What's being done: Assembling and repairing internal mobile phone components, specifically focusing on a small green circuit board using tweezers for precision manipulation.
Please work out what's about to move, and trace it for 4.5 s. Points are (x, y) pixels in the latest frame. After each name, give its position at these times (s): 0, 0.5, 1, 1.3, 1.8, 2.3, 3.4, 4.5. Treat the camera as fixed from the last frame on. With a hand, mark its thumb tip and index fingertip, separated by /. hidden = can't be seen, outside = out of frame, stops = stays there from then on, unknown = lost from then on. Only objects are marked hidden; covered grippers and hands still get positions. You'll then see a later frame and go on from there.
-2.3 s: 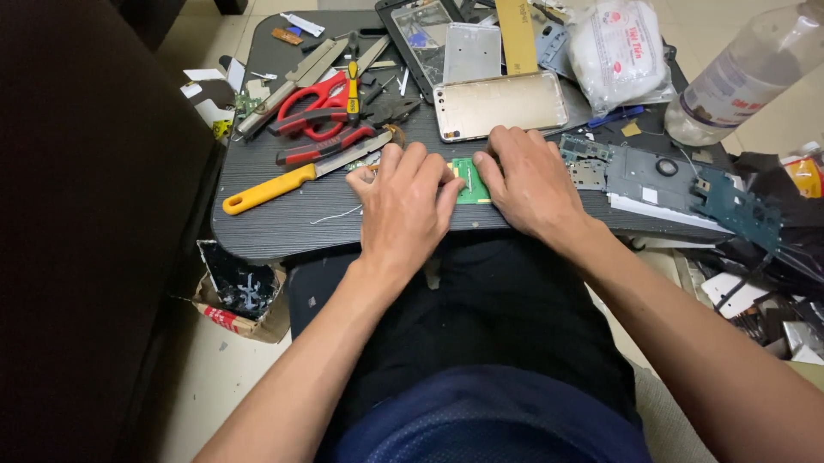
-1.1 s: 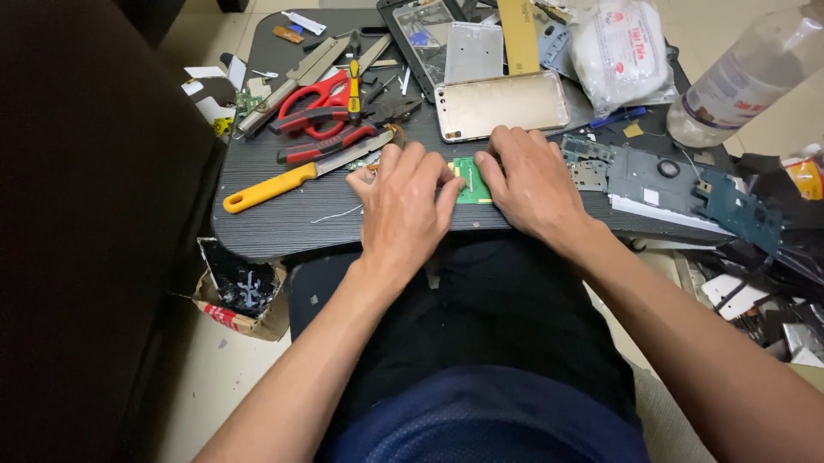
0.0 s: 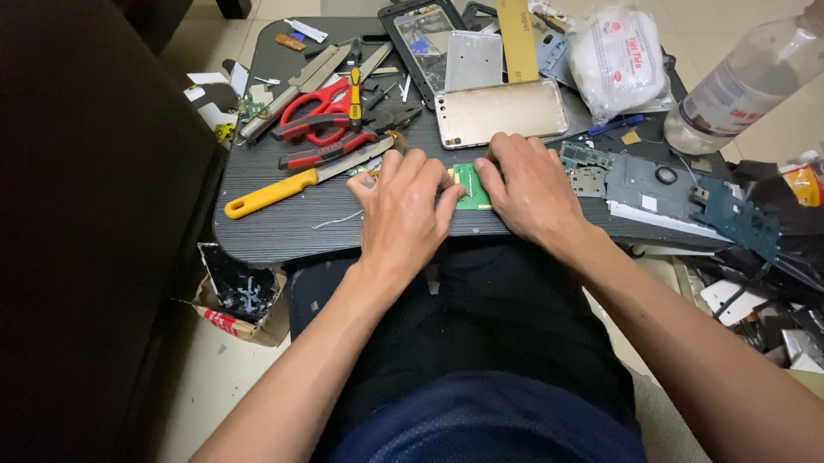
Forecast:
small green circuit board: (474, 186) (476, 188) (475, 187) (474, 187) (485, 178) (505, 181) (502, 181) (533, 185)
curved metal tweezers: hidden hidden hidden hidden (414, 175) (396, 189) (401, 191) (355, 207)
left hand: (456, 188)/(443, 193) (459, 168)/(445, 175) (455, 172)/(443, 178) (455, 171)/(443, 179) (418, 157)/(400, 157) (418, 171)/(400, 169) (422, 175)/(405, 178) (217, 217)/(201, 172)
right hand: (477, 163)/(493, 167) (478, 161)/(492, 167) (477, 161)/(491, 167) (477, 161)/(491, 164) (495, 154)/(516, 156) (573, 140)/(564, 139) (529, 158)/(534, 156) (590, 97)/(603, 97)

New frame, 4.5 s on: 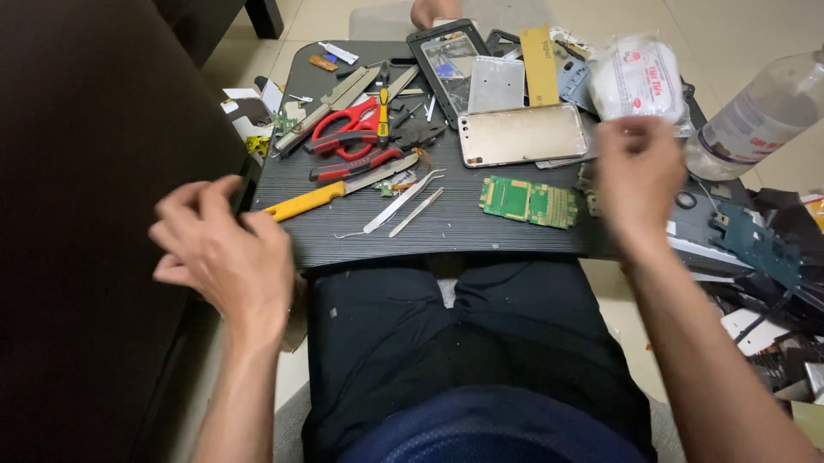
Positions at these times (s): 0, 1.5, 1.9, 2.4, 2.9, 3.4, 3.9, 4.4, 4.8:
plastic bag of cotton wool: (637, 81) (438, 150) (437, 146) (438, 142) (440, 149) (448, 144) (433, 145) (354, 119) (357, 74)
left hand: (252, 226)/(241, 184) (454, 137)/(465, 174) (477, 140)/(468, 170) (509, 152)/(465, 160) (466, 147)/(457, 174) (464, 140)/(447, 156) (446, 137)/(436, 159) (357, 98)/(372, 134) (372, 63)/(380, 74)
right hand: (607, 130)/(619, 130) (502, 190)/(499, 187) (517, 182)/(511, 183) (500, 192)/(496, 203) (493, 209)/(476, 234) (503, 205)/(493, 231) (512, 210)/(490, 226) (536, 214)/(539, 213) (522, 213)/(511, 193)

